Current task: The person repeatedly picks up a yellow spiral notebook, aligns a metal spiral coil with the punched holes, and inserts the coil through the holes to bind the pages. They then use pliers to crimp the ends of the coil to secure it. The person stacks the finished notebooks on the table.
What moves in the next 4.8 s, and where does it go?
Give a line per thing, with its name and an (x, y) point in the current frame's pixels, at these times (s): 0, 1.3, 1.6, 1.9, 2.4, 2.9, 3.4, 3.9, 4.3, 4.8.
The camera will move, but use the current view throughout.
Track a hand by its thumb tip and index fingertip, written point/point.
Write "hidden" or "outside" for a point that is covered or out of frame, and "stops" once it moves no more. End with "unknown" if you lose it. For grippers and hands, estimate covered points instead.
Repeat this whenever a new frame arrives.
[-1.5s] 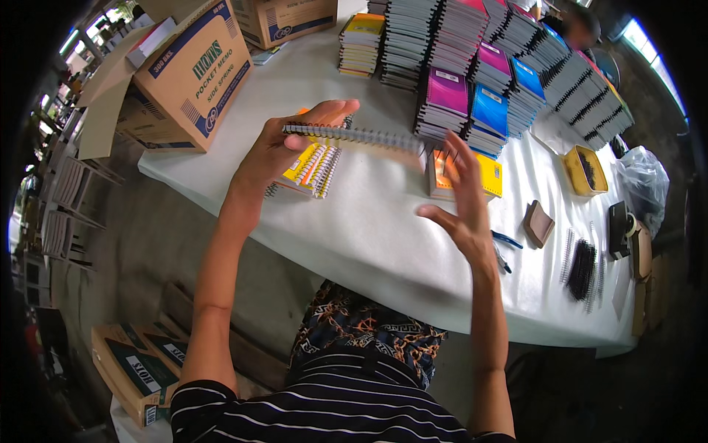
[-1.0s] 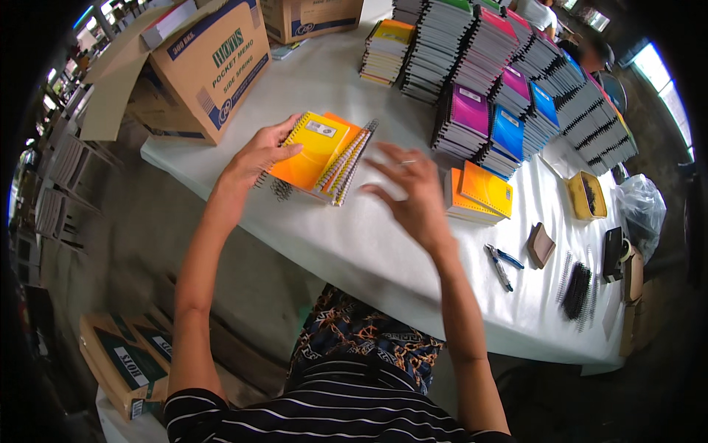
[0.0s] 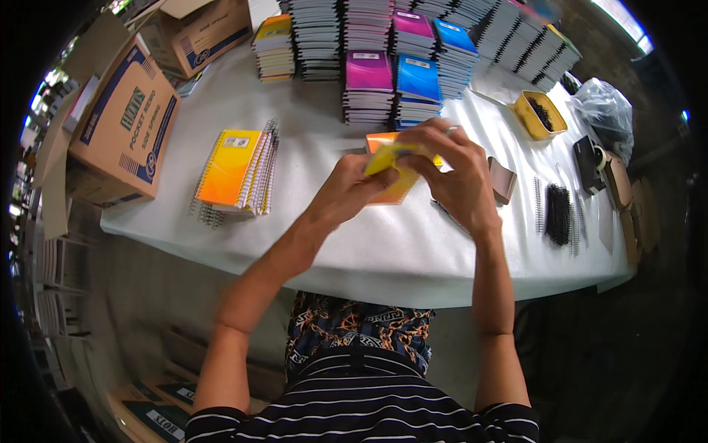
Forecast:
yellow spiral notebook: (396, 158) (376, 224) (378, 223) (373, 222) (381, 220) (382, 221) (384, 221) (381, 242) (369, 240) (366, 238)
metal spiral coil: hidden (535, 194) (533, 197) (507, 191) (509, 201) (434, 217) (441, 225) (426, 257) (431, 258) (433, 251)
metal spiral coil: hidden hidden hidden hidden (313, 190) (313, 190) (313, 190) (313, 190) (481, 143) hidden
brown curved pad: (501, 181) (501, 181) (501, 181) (501, 181) (501, 181) (501, 181) (501, 181) (501, 181) (501, 171) (500, 162)
left hand: (403, 181)/(396, 148) (390, 231)/(404, 188) (387, 229)/(403, 192) (388, 223)/(404, 193) (398, 220)/(410, 188) (395, 221)/(410, 187) (400, 227)/(412, 188) (407, 256)/(433, 229) (407, 262)/(438, 229) (376, 250)/(405, 201)
right hand: (410, 161)/(408, 141) (536, 184)/(541, 185) (538, 181)/(541, 185) (497, 179)/(493, 166) (493, 184)/(493, 177) (419, 222)/(418, 209) (417, 221)/(420, 213) (323, 189)/(325, 181) (477, 153)/(470, 139) (499, 183)/(498, 159)

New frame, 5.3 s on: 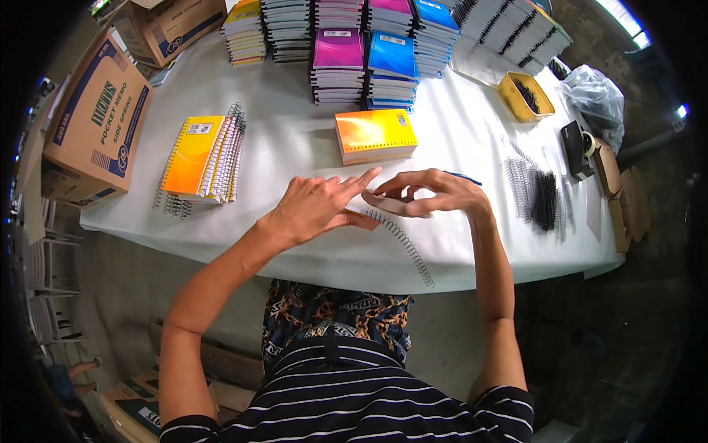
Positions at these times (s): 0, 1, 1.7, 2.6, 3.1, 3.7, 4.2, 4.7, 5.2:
yellow spiral notebook: (352, 216) (354, 206) (345, 215) (368, 142) (367, 138) (290, 106) (196, 150) (188, 155) (188, 155)
yellow spiral notebook: (375, 131) (375, 131) (375, 131) (375, 131) (375, 131) (375, 131) (375, 131) (401, 129) (362, 180)
metal spiral coil: (406, 243) (392, 216) (360, 217) (387, 156) (386, 147) (309, 116) (216, 145) (211, 148) (211, 148)
blue-handled pliers: (465, 179) (465, 179) (465, 179) (382, 195) (377, 187) (425, 174) (447, 190) stops
brown curved pad: (387, 203) (378, 195) (402, 171) (470, 146) stops
left hand: (361, 228)/(377, 166) (348, 205)/(340, 143) (338, 211)/(343, 167) (375, 179)/(377, 139) (362, 165)/(368, 129) (297, 139)/(290, 90) (230, 203)/(207, 147) (331, 172)/(290, 82) (336, 183)/(331, 135)
right hand: (403, 214)/(381, 193) (392, 197)/(370, 184) (417, 182)/(401, 163) (374, 207)/(387, 182) (371, 196)/(381, 175) (420, 172)/(420, 169) (418, 122)/(432, 120) (430, 116)/(431, 112) (382, 194)/(386, 177)

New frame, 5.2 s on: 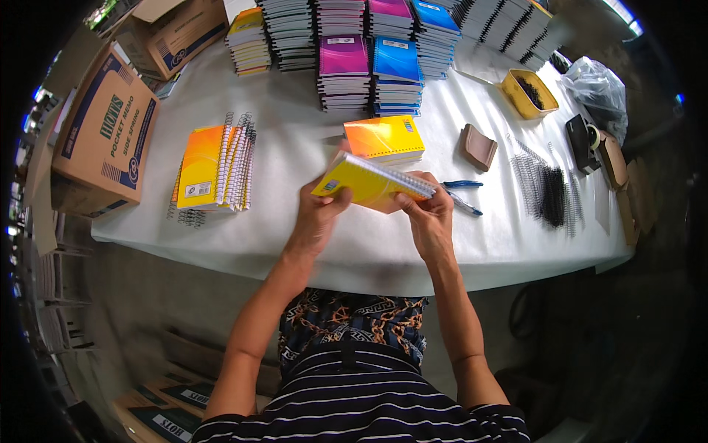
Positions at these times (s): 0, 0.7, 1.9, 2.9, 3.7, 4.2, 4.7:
yellow spiral notebook: (373, 185) (372, 210) (378, 208) (370, 224) (376, 221) (371, 229) (372, 222)
metal spiral coil: hidden (423, 200) (422, 209) (428, 245) (428, 233) (433, 256) (413, 240)
brown curved pad: (478, 147) (478, 147) (478, 147) (453, 159) (427, 200) (415, 218) (405, 210)
left hand: (348, 189)/(340, 142) (380, 215)/(394, 177) (385, 212)/(397, 177) (372, 230)/(395, 190) (373, 231)/(390, 198) (366, 235)/(387, 192) (363, 227)/(382, 178)
right hand: (393, 197)/(397, 181) (416, 204)/(417, 185) (411, 217)/(410, 206) (461, 181)/(446, 158) (432, 225)/(424, 202) (435, 238)/(410, 215) (440, 225)/(403, 203)

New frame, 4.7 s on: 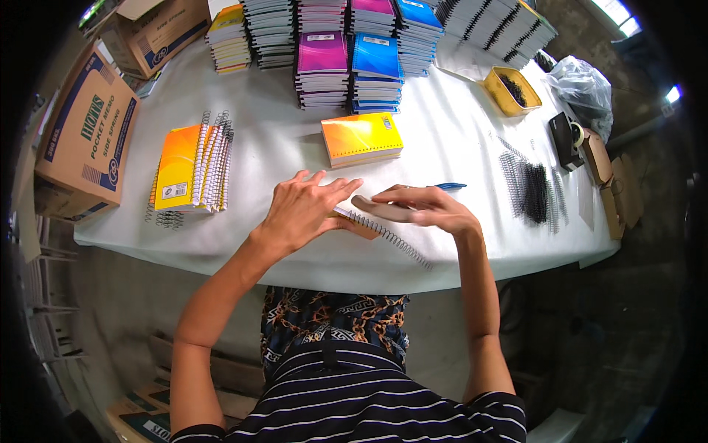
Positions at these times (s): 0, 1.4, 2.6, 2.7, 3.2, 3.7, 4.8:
yellow spiral notebook: (350, 220) (356, 224) (375, 165) (372, 161) (348, 152) (150, 139) (175, 166)
yellow spiral notebook: (362, 134) (362, 134) (362, 134) (362, 134) (362, 134) (362, 134) (381, 133)
metal spiral coil: (392, 238) (369, 210) (388, 169) (384, 163) (372, 153) (157, 130) hidden
blue-handled pliers: (445, 188) (445, 188) (384, 199) (381, 198) (372, 206) (415, 182) (424, 195)
brown curved pad: (383, 208) (429, 166) (474, 159) stops
left hand: (342, 225)/(360, 176) (339, 212)/(346, 187) (366, 184)/(371, 148) (362, 182)/(368, 145) (362, 179)/(366, 138) (169, 164)/(157, 115) (221, 129)/(206, 76)
right hand: (418, 224)/(382, 202) (431, 188)/(427, 164) (375, 207)/(393, 188) (373, 206)/(391, 188) (373, 205)/(376, 211) (403, 184)/(413, 163) (395, 118)/(404, 130)

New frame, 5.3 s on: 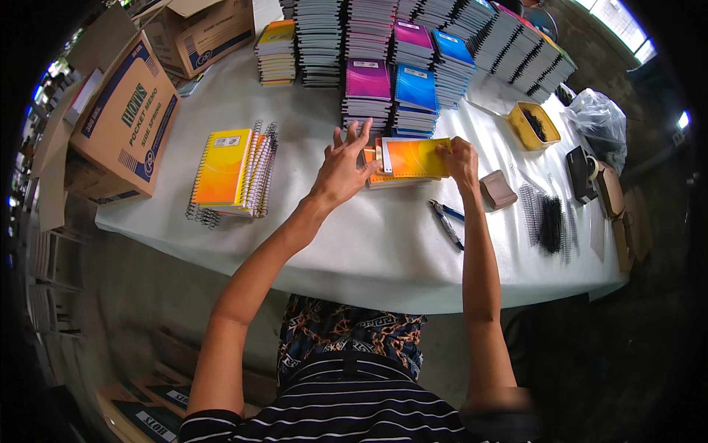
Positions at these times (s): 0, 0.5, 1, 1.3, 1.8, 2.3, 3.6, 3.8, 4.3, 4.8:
yellow spiral notebook: (415, 157) (372, 165) (372, 213) (397, 216) (388, 227) (390, 228) (386, 248) (385, 245) (390, 238) (387, 236)
metal spiral coil: hidden hidden hidden hidden (526, 203) (437, 219) (439, 274) (439, 261) (433, 248) (436, 244)
brown curved pad: (497, 190) (497, 190) (497, 190) (497, 190) (497, 190) (497, 190) (498, 190) (469, 211) (432, 229) (419, 222)
left hand: (376, 165)/(367, 117) (361, 167)/(370, 130) (358, 213)/(329, 161) (398, 217)/(404, 168) (388, 232)/(402, 206) (398, 229)/(407, 201) (405, 266)/(424, 242) (388, 251)/(409, 210) (386, 242)/(403, 200) (377, 236)/(399, 193)
right hand: (439, 145)/(447, 148) (412, 179)/(416, 163) (383, 217)/(392, 209) (390, 226)/(393, 212) (521, 200)/(526, 196) (430, 222)/(428, 212) (488, 204)/(498, 184) (471, 221)/(456, 205) (451, 234)/(424, 225) (441, 227)/(418, 216)

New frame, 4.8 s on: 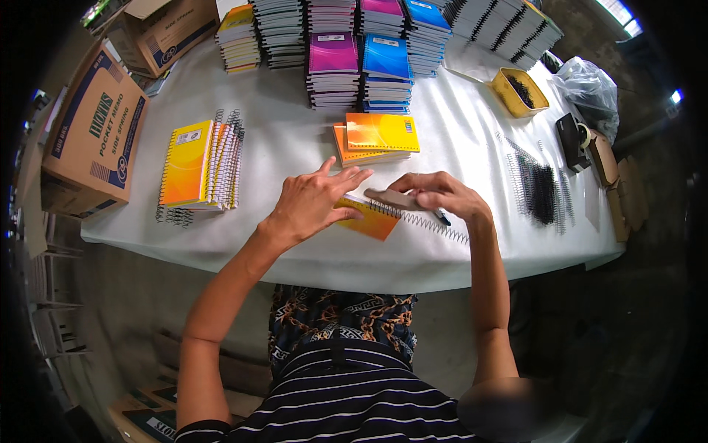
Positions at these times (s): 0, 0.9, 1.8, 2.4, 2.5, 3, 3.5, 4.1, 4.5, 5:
yellow spiral notebook: (365, 216) (354, 220) (359, 224) (376, 147) (378, 146) (370, 145) (189, 158) (182, 163) stops
yellow spiral notebook: (382, 132) (382, 132) (382, 132) (382, 132) (382, 132) (382, 132) (382, 132) (401, 138) (357, 170) (352, 200)
metal spiral coil: (418, 220) (386, 230) (368, 220) (392, 162) (394, 161) (387, 150) (206, 156) stops
blue-handled pliers: (438, 214) (438, 214) (438, 214) (400, 211) (398, 208) (394, 195) (444, 195) stops
brown curved pad: (396, 199) (375, 208) (433, 176) (476, 172) stops
left hand: (354, 217)/(374, 169) (347, 219)/(328, 163) (339, 211)/(348, 183) (382, 186)/(382, 150) (381, 184)/(381, 148) (371, 173)/(372, 134) (213, 200)/(198, 152) (340, 178)/(320, 103) (343, 179)/(345, 131) (349, 208)/(304, 145)
right hand: (421, 203)/(397, 192) (403, 211)/(380, 201) (442, 192)/(439, 171) (402, 221)/(406, 194) (394, 221)/(398, 193) (408, 196)/(397, 191) (426, 156)/(432, 141) (402, 129)/(398, 107) (394, 181)/(399, 164) (365, 206)/(375, 195)

